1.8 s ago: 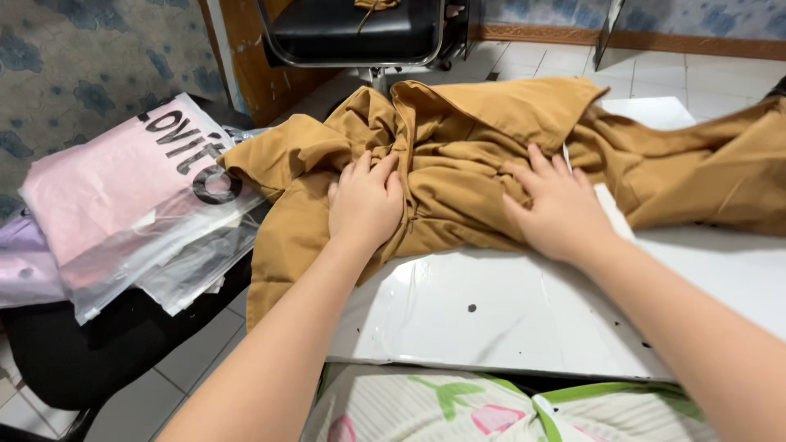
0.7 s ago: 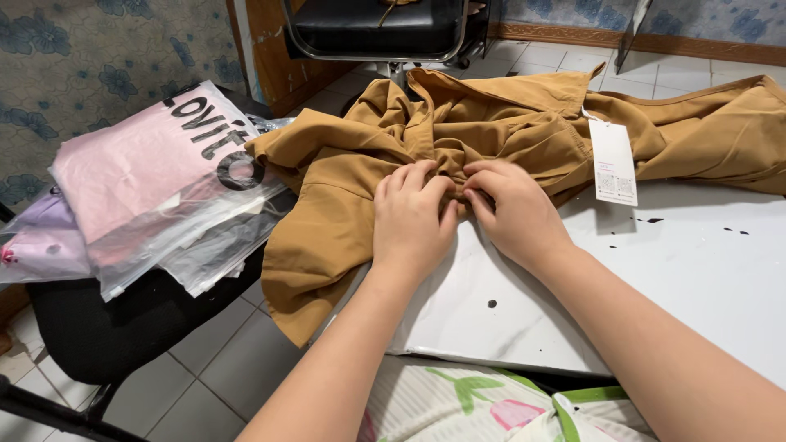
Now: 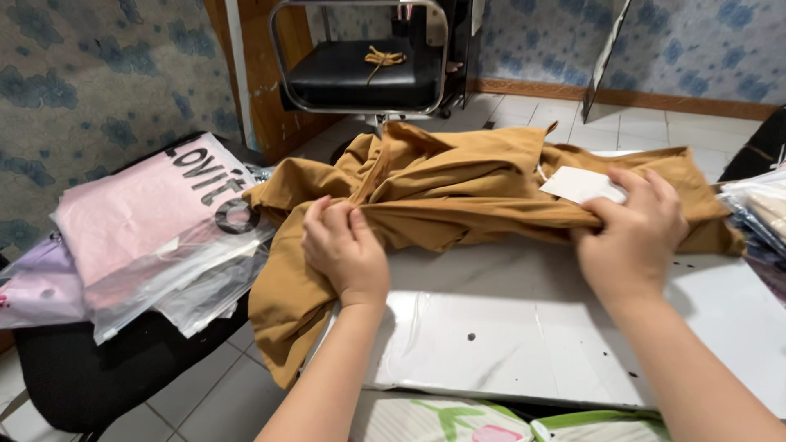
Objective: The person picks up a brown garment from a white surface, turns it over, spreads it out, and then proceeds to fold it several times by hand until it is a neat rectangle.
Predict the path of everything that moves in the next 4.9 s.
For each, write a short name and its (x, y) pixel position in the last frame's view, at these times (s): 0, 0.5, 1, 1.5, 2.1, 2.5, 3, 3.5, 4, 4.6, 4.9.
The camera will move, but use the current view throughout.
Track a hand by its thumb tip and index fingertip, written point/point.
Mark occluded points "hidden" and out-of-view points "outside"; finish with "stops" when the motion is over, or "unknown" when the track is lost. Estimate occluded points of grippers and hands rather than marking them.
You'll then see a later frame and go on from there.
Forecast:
brown garment: (473, 190) (474, 194) (480, 186) (518, 191) (529, 200) (541, 201) (501, 176) (492, 189) (489, 188) (490, 177) (483, 186)
left hand: (356, 212)/(354, 211) (372, 225)/(366, 218) (403, 232)/(401, 230) (434, 156)/(398, 104) (450, 169)/(440, 166) (581, 160)/(595, 144) (430, 218)/(418, 210) (382, 196)/(382, 209) (383, 212)/(392, 198) (433, 215)/(424, 211) (431, 212)/(421, 212)
right hand: (583, 230)/(581, 213) (631, 139)/(612, 116) (456, 219)/(457, 202) (464, 233)/(475, 207) (465, 236)/(477, 210) (464, 236)/(473, 227) (487, 208)/(496, 198) (420, 218)/(416, 209) (433, 228)/(436, 224) (453, 203)/(463, 205) (496, 192)/(503, 193)

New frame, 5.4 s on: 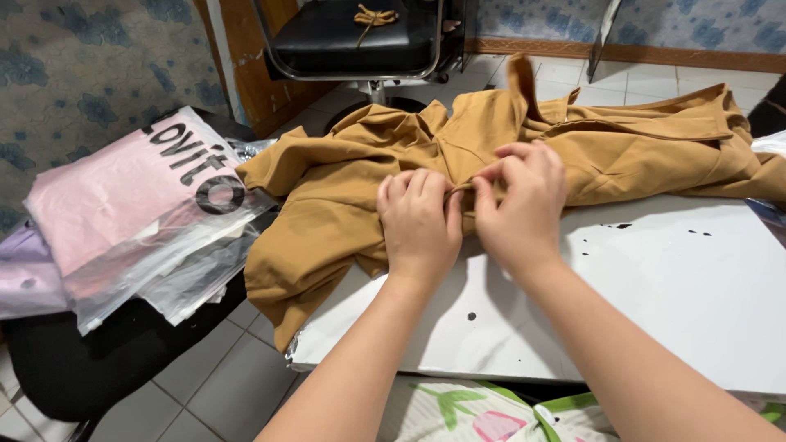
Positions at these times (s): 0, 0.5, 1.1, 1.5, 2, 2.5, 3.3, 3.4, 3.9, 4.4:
brown garment: (485, 160) (483, 162) (483, 158) (484, 170) (480, 179) (471, 180) (485, 170) (486, 165) (488, 175) (507, 165)
left hand: (461, 195)/(450, 193) (476, 184)/(471, 181) (500, 186)/(498, 177) (496, 202)/(487, 199) (488, 214)/(481, 205) (479, 218)/(471, 208) (489, 202)/(492, 195) (497, 201)/(499, 196) (498, 219)/(501, 213) (511, 199)/(500, 185)
right hand: (482, 186)/(486, 185) (492, 178)/(497, 181) (508, 176)/(516, 182) (557, 147)/(557, 153) (606, 113)/(603, 113) (613, 84)/(603, 79) (543, 155)/(523, 147) (517, 178)/(502, 169) (520, 206)/(520, 200) (531, 189)/(536, 184)

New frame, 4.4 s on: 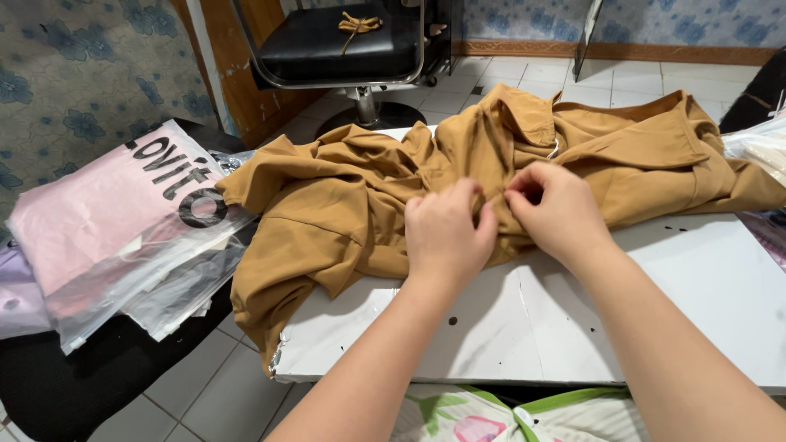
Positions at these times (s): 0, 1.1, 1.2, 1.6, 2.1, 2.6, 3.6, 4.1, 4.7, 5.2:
brown garment: (485, 172) (487, 179) (487, 184) (498, 178) (506, 182) (508, 189) (499, 208) (467, 190) (473, 258) (510, 180)
left hand: (490, 205)/(479, 192) (514, 187)/(500, 180) (524, 178)/(506, 173) (527, 205)/(508, 199) (546, 199)/(534, 194) (552, 202)/(541, 210) (530, 182)/(530, 176) (422, 172)/(393, 186) (443, 183)/(442, 159) (391, 187)/(375, 189)
right hand: (510, 194)/(516, 188) (555, 158)/(559, 159) (542, 161)/(547, 160) (603, 161)/(606, 163) (616, 163)/(620, 166) (637, 169)/(640, 173) (588, 190)/(626, 157) (512, 226)/(497, 186) (473, 250)/(497, 186) (587, 126)/(578, 102)

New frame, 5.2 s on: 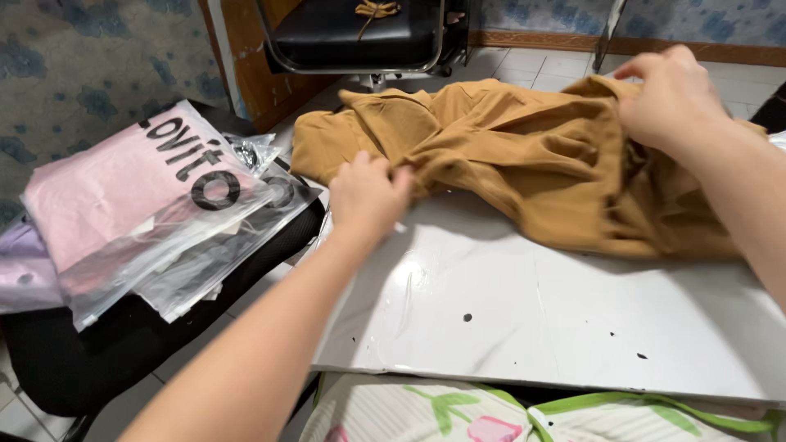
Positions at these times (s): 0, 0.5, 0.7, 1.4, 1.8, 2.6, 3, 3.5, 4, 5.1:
brown garment: (528, 166) (544, 144) (567, 139) (564, 146) (567, 135) (568, 147) (558, 150) (462, 136) (468, 145) (423, 136)
left hand: (405, 171)/(387, 173) (430, 204)/(407, 152) (373, 179)/(384, 146) (411, 218)/(381, 214) (397, 161)/(390, 145) (446, 195)/(436, 147) (482, 189)/(484, 176) (425, 198)/(415, 187) (423, 188)/(440, 165) (373, 153)/(380, 168)
right hand: (612, 110)/(603, 85) (543, 191)/(535, 176) (578, 169)/(573, 164) (567, 181)/(570, 177) (526, 203)/(535, 181) (549, 179)/(547, 172) (586, 206)/(586, 197) (487, 164)/(480, 146) (580, 143)/(578, 127) (646, 107)/(623, 116)

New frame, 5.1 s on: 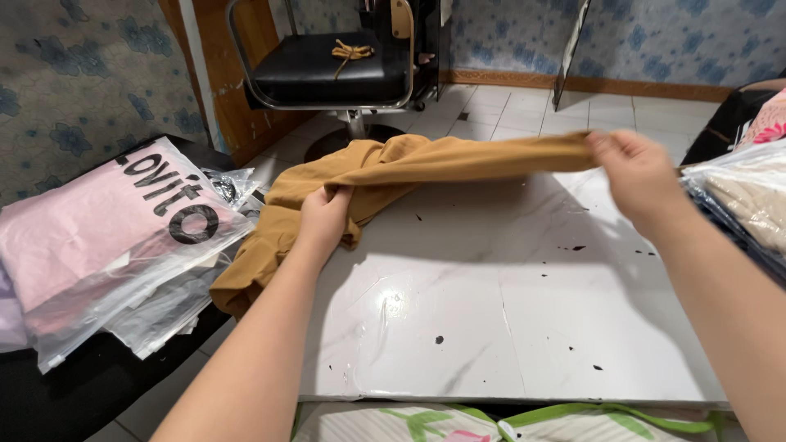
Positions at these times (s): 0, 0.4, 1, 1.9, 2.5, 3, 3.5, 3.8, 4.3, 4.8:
brown garment: (399, 166) (414, 181) (410, 172) (443, 137) (435, 118) (490, 113) (492, 168) (486, 137) (452, 115) (497, 73)
left hand: (352, 183)/(358, 197) (344, 200)/(348, 206) (343, 211)/(358, 184) (349, 160)/(342, 128) (325, 124)/(335, 124) (387, 109)/(394, 96) (393, 189)/(398, 178) (373, 163)/(368, 147) (356, 114)/(359, 116) (370, 64)/(379, 40)
right hand: (599, 141)/(581, 148) (630, 125)/(596, 134) (529, 195)/(547, 178) (524, 178)/(520, 160) (542, 117)/(549, 118) (714, 112)/(698, 115) (508, 246)/(510, 193) (529, 147)/(531, 149) (569, 115)/(567, 111) unknown

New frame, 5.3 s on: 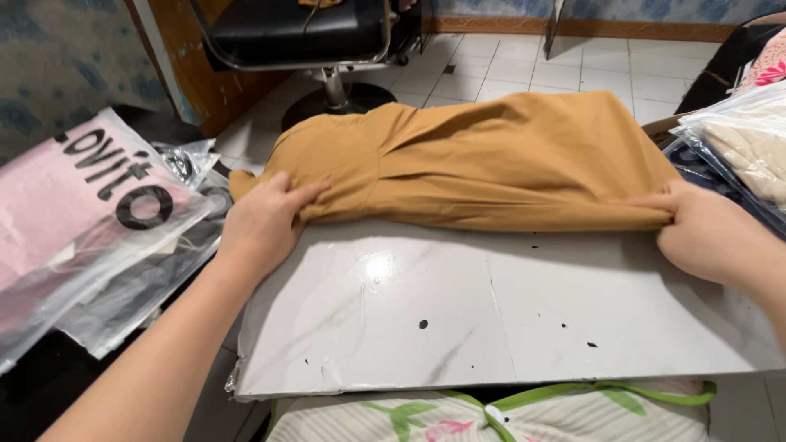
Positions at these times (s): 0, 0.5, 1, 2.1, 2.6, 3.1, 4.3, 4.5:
brown garment: (461, 166) (482, 240) (462, 236) (491, 260) (483, 265) (458, 253) (460, 260) (483, 266)
left hand: (296, 219)/(326, 185) (323, 198)/(298, 203) (361, 205)/(342, 174) (525, 224)/(523, 195) (564, 191)/(558, 205) (485, 160)/(507, 161) (507, 182)/(528, 180) (496, 187)/(506, 172)
right hand: (678, 239)/(626, 211) (521, 199)/(523, 165) (479, 207)/(490, 173) (675, 231)/(704, 218) (606, 212)/(597, 178) (599, 202)/(593, 190) (632, 188)/(622, 191) (665, 207)/(648, 209)

